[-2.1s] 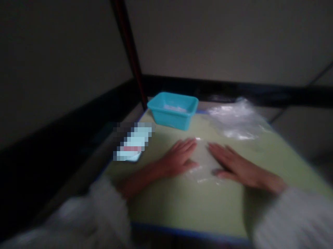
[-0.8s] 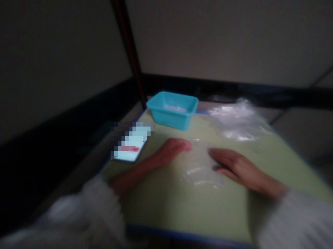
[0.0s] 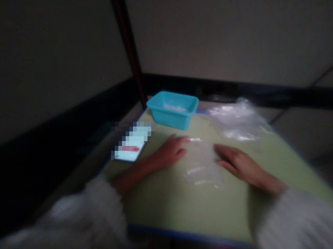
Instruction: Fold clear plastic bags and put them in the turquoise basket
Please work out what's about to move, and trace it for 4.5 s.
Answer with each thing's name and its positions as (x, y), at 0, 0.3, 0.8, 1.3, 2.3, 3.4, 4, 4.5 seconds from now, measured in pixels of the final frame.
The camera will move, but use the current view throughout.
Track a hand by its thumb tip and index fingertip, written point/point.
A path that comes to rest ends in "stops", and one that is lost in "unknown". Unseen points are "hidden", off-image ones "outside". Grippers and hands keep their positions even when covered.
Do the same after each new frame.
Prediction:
left hand: (186, 151)/(190, 144) (185, 152)/(191, 144) (185, 152)/(189, 140) (182, 146)/(188, 139) (186, 142)/(191, 137) (200, 172)/(203, 150) unknown

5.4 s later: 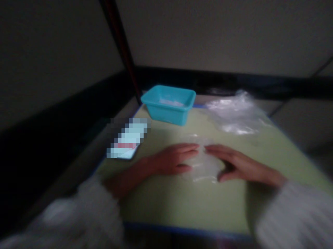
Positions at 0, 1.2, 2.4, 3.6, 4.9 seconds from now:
clear plastic bag: (202, 158) (198, 158) (198, 158) (196, 154) (197, 149)
left hand: (192, 170)/(200, 154) (185, 146)/(187, 153) (186, 146)/(188, 153) (182, 146)/(182, 152) (179, 146)/(179, 145)
right hand: (218, 182)/(205, 154) (225, 183)/(218, 185) (224, 171)/(214, 169) (223, 160)/(212, 160) (214, 148)/(217, 140)

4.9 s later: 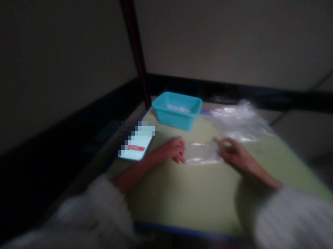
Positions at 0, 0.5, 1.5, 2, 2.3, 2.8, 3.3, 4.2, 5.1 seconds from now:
clear plastic bag: (202, 154) (202, 157) (202, 158) (201, 157) (201, 157) (206, 157) (207, 159) (203, 158) (206, 157)
left hand: (184, 150)/(184, 149) (186, 146)/(186, 145) (189, 153)/(196, 150) (189, 152)/(192, 152) (190, 153)/(192, 150) (220, 171)/(211, 152) (214, 170)/(204, 151) (202, 171)/(194, 150) (194, 171)/(198, 148)
right hand: (219, 153)/(220, 146) (219, 154)/(222, 150) (218, 157)/(214, 148) (210, 169)/(210, 146) (210, 169)/(209, 145) (210, 171)/(208, 147) (210, 169)/(208, 146) (211, 168)/(211, 145) (225, 150)/(219, 147)

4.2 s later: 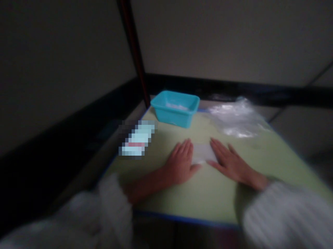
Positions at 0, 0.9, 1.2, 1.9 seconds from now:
clear plastic bag: (201, 154) (204, 153) (203, 154) (195, 158)
left hand: (200, 166)/(193, 146) (193, 166)/(196, 144) (183, 161)/(193, 144) (174, 142)/(179, 129)
right hand: (209, 163)/(209, 141) (222, 146)/(216, 143) (223, 146)/(218, 144) (215, 174)/(213, 175)

